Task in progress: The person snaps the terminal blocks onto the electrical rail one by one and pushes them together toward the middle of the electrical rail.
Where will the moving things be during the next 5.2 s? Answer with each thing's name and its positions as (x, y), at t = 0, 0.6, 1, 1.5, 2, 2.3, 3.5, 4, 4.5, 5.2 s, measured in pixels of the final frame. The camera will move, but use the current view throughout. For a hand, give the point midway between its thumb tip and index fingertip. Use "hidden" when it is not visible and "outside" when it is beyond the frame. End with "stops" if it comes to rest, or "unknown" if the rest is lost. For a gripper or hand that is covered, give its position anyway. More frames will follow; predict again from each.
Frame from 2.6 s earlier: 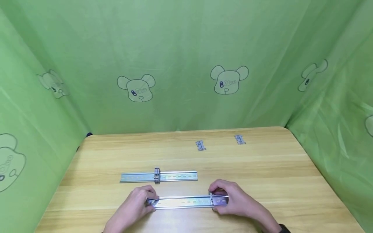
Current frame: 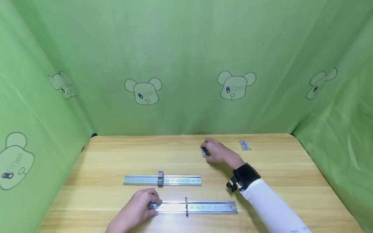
gray terminal block: (205, 151) (216, 158) (228, 174) (236, 199) (238, 204) (238, 205) (206, 206) (195, 206) (189, 205) (190, 206)
right hand: (212, 152) (223, 158) (235, 173) (243, 196) (245, 203) (245, 205) (214, 205) (203, 205) (197, 204) (216, 182)

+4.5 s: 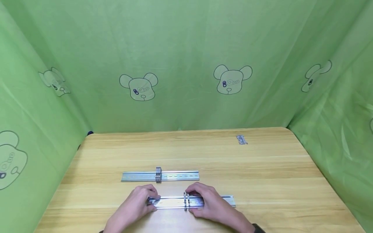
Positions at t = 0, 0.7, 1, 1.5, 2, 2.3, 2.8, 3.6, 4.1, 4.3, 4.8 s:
gray terminal block: (241, 140) (241, 140) (241, 140) (240, 139) (240, 145) (240, 154) (235, 188) (237, 200) (234, 200) (228, 201) (207, 201)
right hand: (196, 200) (214, 177) (238, 149) (248, 138) (245, 145) (247, 153) (243, 185) (244, 199) (241, 200) (236, 200) (215, 200)

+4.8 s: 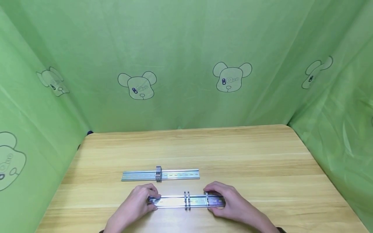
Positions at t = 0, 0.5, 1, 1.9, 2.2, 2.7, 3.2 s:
silver metal DIN rail: (191, 201) (191, 201) (192, 201) (191, 201) (191, 201) (176, 204) (162, 200)
gray terminal block: (185, 201) (185, 201) (185, 201) (187, 200) (188, 199) (174, 203) (158, 199)
gray terminal block: (189, 201) (189, 201) (187, 200) (189, 200) (190, 199) (176, 203) (160, 199)
gray terminal block: (207, 200) (194, 200) (188, 200) (191, 199) (191, 199) (178, 204) (162, 200)
left hand: (169, 201) (169, 201) (169, 201) (168, 200) (168, 201) (156, 203) (141, 200)
right hand: (215, 198) (203, 199) (197, 198) (194, 200) (195, 199) (214, 200) (204, 198)

